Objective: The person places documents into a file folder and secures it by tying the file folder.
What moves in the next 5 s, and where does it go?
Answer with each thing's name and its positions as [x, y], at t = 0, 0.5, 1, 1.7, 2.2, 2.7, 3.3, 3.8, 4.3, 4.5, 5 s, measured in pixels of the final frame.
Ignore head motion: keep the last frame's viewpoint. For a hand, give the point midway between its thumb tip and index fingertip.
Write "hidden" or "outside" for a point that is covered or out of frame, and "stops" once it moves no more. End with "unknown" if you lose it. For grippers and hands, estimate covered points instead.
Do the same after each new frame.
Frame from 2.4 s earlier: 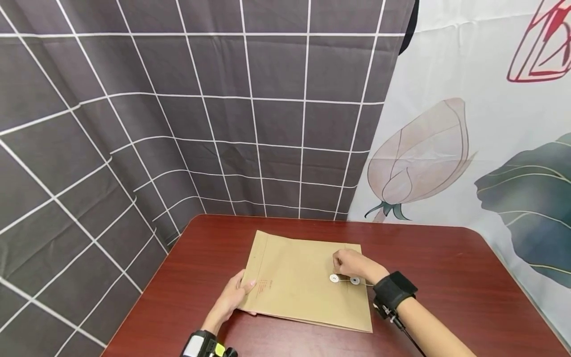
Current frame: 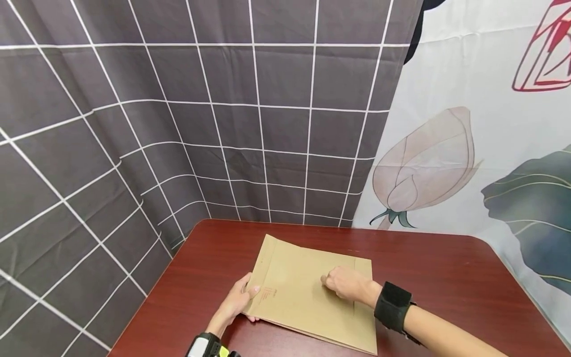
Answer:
right hand: [337, 286] [349, 286] [350, 286] [349, 293] [344, 300] [337, 296] [337, 283] [348, 282] [349, 285] [349, 288] [348, 295]

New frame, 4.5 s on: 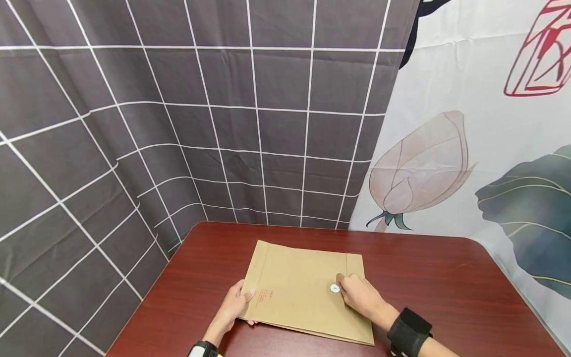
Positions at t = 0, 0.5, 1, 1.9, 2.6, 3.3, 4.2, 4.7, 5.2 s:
left hand: [257, 288] [257, 290] [263, 293] [276, 301] stops
right hand: [346, 290] [345, 297] [345, 298] [338, 303] [330, 293] [339, 289] [345, 288] [343, 295] unknown

